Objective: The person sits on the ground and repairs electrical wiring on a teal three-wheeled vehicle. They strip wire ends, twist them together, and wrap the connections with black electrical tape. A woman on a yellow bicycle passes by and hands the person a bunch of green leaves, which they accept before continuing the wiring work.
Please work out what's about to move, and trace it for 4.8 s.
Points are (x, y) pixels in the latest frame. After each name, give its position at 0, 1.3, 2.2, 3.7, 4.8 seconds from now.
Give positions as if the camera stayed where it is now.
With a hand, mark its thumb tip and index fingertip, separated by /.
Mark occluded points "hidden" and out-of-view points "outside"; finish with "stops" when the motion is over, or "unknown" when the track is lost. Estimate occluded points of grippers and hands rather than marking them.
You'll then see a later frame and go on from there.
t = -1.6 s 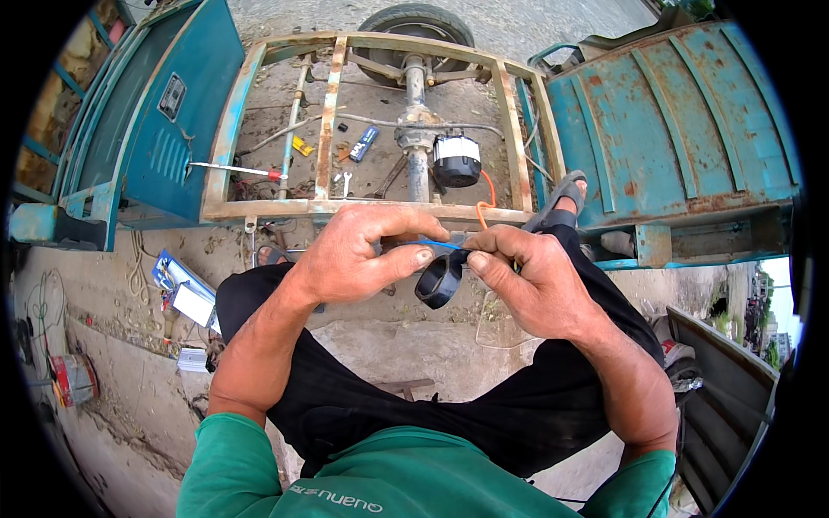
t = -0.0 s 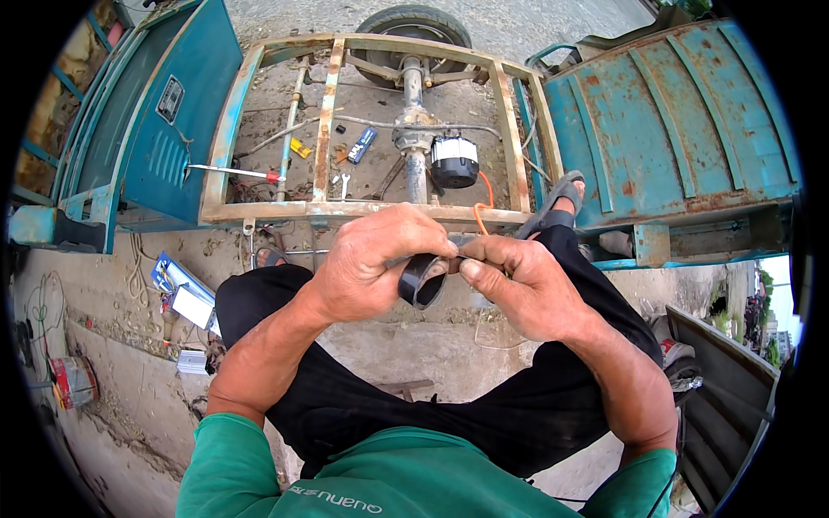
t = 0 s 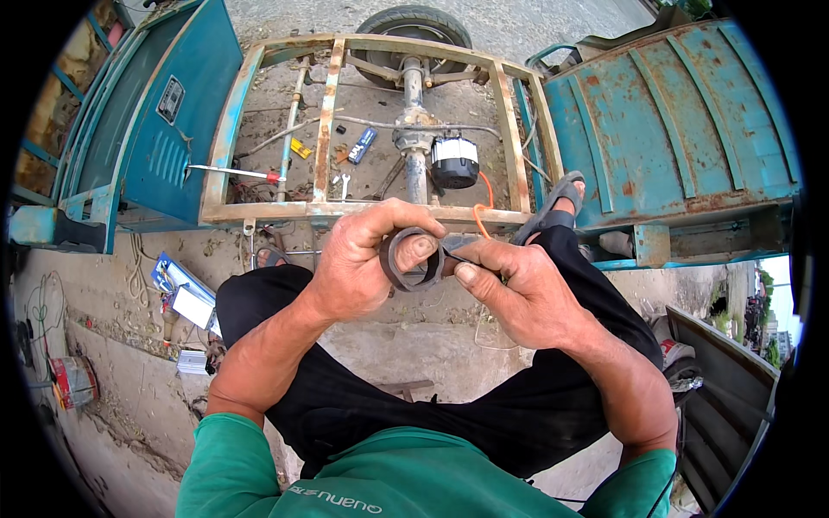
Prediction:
roll of black electrical tape: (413, 259) (424, 270) (429, 242) (442, 246) (430, 229)
thin blue and black spliced wire: (453, 256) (440, 249) (437, 273) (452, 246) (438, 268)
left hand: (434, 253)/(443, 235) (416, 267)/(434, 235) (430, 239)/(436, 233) (419, 237)/(428, 199) (426, 227)/(429, 218)
right hand: (458, 275)/(453, 266) (462, 267)/(462, 254) (461, 289)/(457, 272) (471, 267)/(470, 245) (457, 287)/(446, 256)

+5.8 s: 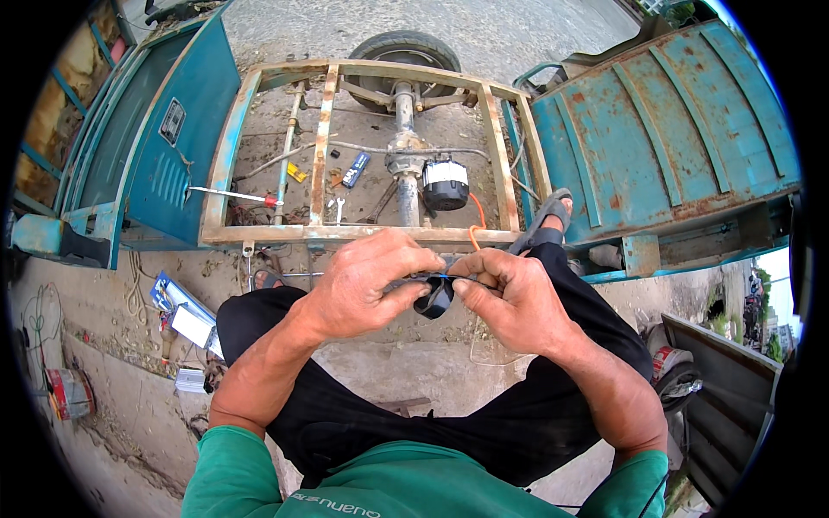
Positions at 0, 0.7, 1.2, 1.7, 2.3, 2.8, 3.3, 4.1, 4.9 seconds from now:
roll of black electrical tape: (434, 298) (415, 259) (439, 286) (426, 299) (418, 268) (435, 278) (438, 290) (431, 298) (469, 273)
thin blue and black spliced wire: (444, 276) (441, 288) (441, 270) (444, 278) (440, 277) (436, 275) (438, 276) (442, 275) (448, 293)
left hand: (418, 286)/(439, 266) (421, 246)/(422, 260) (405, 237)/(412, 229) (419, 284)/(436, 262) (429, 271)/(433, 264) (424, 264)/(429, 248) (425, 288)/(424, 271) (425, 273)/(428, 270) (430, 300)/(438, 286)
right hand: (461, 293)/(459, 279) (454, 301)/(458, 285) (459, 287)/(459, 271) (455, 293)/(456, 281) (453, 307)/(438, 280) (455, 293)/(452, 269) (459, 287)/(457, 269) (457, 292)/(447, 272) (456, 272)/(461, 287)

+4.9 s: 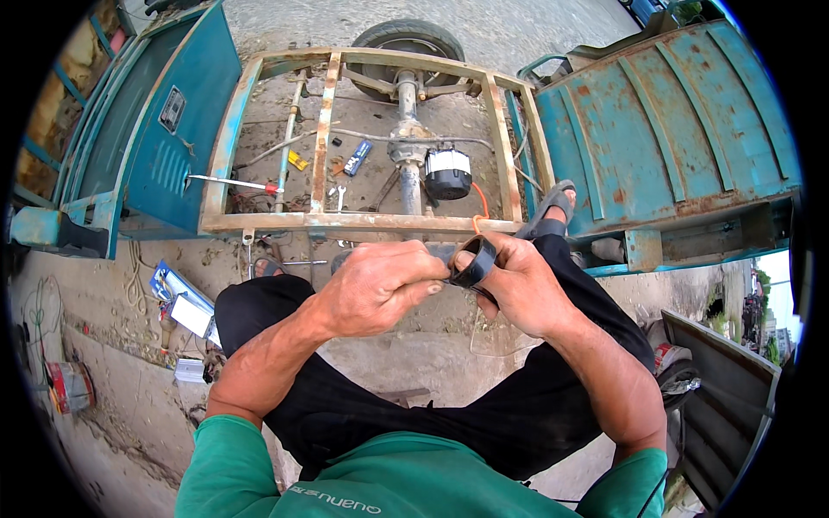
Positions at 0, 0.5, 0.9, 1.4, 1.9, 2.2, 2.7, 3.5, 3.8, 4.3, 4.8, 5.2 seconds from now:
roll of black electrical tape: (473, 262) (455, 250) (446, 281) (443, 307) (454, 285) (474, 288) (461, 258) (434, 289) (441, 296) (482, 264) (469, 266) (448, 279)
thin blue and black spliced wire: (451, 281) (454, 275) (449, 269) (447, 277) (442, 260) (449, 263) (448, 277) (455, 273) (449, 271) (447, 270) (458, 287) (454, 289)
left hand: (433, 288)/(441, 274) (427, 273)/(427, 264) (429, 276)/(430, 265) (427, 274)/(434, 262) (433, 264)/(428, 257) (433, 269)/(430, 263) (425, 280)/(433, 265) (428, 272)/(435, 256) (425, 275)/(435, 263) (420, 273)/(430, 260) (430, 288)/(445, 272) (433, 286)/(445, 273)
right hand: (459, 260)/(463, 276) (470, 265)/(477, 224) (454, 290)/(451, 253) (456, 298)/(441, 290) (467, 281)/(465, 255) (472, 274)/(478, 253) (462, 268)/(466, 268) (452, 302)/(458, 252) (455, 298)/(454, 258) (475, 251)/(479, 248) (462, 277)/(463, 274) (469, 277)/(463, 251)

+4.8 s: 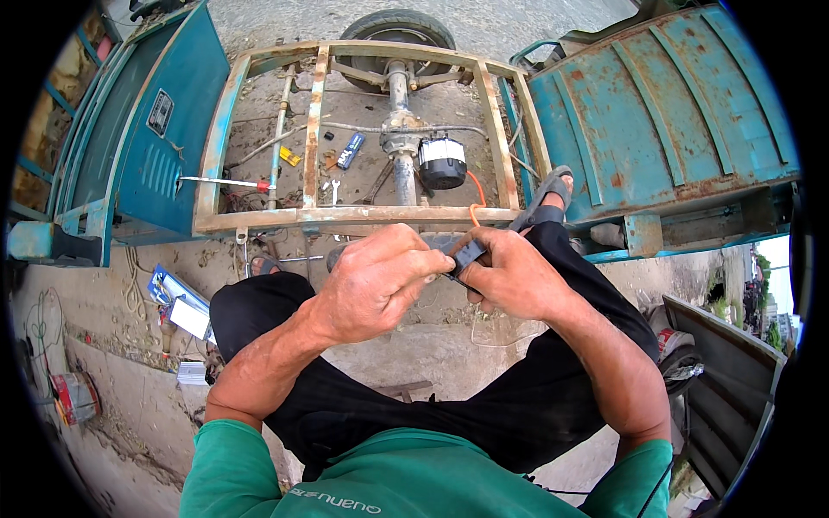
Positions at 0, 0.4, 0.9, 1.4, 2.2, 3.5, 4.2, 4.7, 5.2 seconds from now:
roll of black electrical tape: (465, 256) (444, 270) (444, 304) (472, 246) (433, 286) (465, 261) (440, 290) (473, 259) (464, 265)
thin blue and black spliced wire: (455, 278) (451, 281) (435, 272) (442, 265) (439, 277) (451, 280) (439, 262) (436, 264) (445, 279)
left hand: (425, 281)/(440, 264) (428, 279)/(440, 264) (425, 274)/(429, 268) (413, 269)/(417, 253) (420, 278)/(428, 260) (421, 280)/(435, 267) (420, 262)/(423, 254) (413, 267)/(419, 256) (419, 278)/(435, 261)
right hand: (459, 268)/(459, 265) (465, 268)/(458, 242) (457, 287)/(448, 264) (467, 241)/(474, 246) (464, 269)/(459, 235) (465, 276)/(463, 265) (460, 285)/(449, 250) (464, 247)/(471, 243) (459, 280)/(458, 272)

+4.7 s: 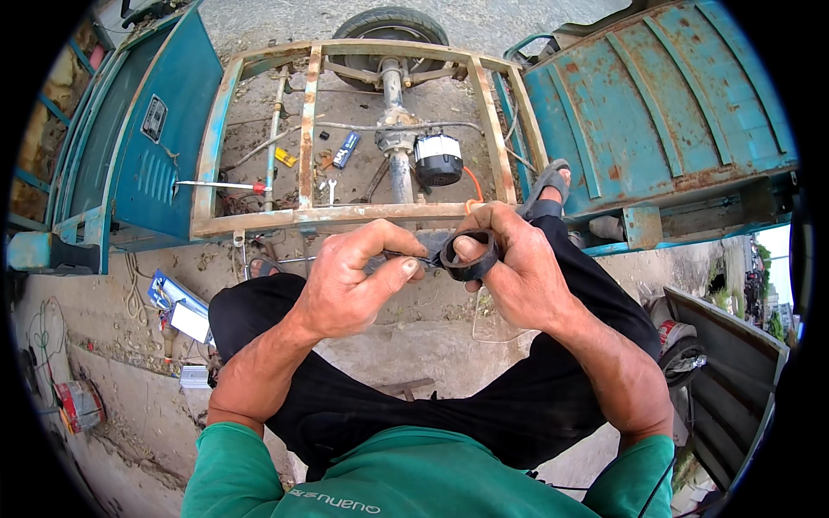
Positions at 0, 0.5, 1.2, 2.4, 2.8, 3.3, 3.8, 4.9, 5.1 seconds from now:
roll of black electrical tape: (469, 255) (460, 262) (422, 288) (440, 262) (426, 283) (471, 264) (442, 271) (413, 285) (421, 287)
thin blue and black spliced wire: (431, 262) (441, 277) (429, 266) (441, 278) (440, 266) (434, 263) (437, 273) (412, 260) (416, 256)
right hand: (459, 244)/(466, 239) (456, 277)/(455, 269) (440, 291)/(433, 250) (446, 268)/(449, 263) (453, 293)/(441, 252) (458, 248)/(463, 237) (452, 272)/(449, 252) (425, 279)/(432, 265) (431, 274)/(430, 258)

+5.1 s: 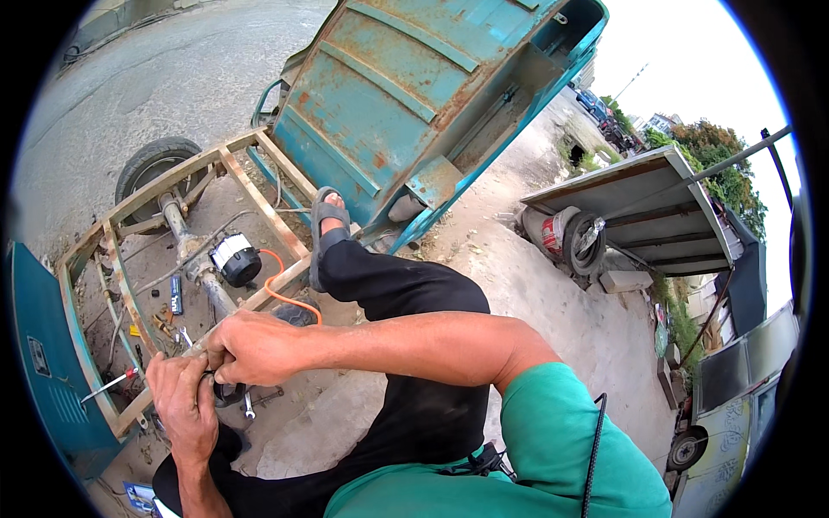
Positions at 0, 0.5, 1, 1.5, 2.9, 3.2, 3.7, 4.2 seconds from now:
roll of black electrical tape: (229, 390) (224, 356) (227, 332) (223, 323) (230, 317) (232, 361) (233, 368) (231, 369)
thin blue and black spliced wire: (210, 372) (215, 340) (209, 340) (217, 340) (223, 341) (230, 348) (227, 356) (225, 350)
left hand: (201, 378)/(200, 364) (199, 343)/(207, 338) (201, 349)/(209, 341) (201, 352)/(193, 333) (198, 355)/(201, 344) (204, 361)/(211, 347) (206, 372)/(207, 355) (208, 361)/(211, 351)
right hand: (227, 377)/(223, 365) (228, 347)/(219, 325) (217, 328)/(223, 315) (222, 324)/(228, 315) (228, 321)/(240, 316) (232, 336)/(245, 321) (242, 364)/(229, 341) (241, 356)/(218, 337)

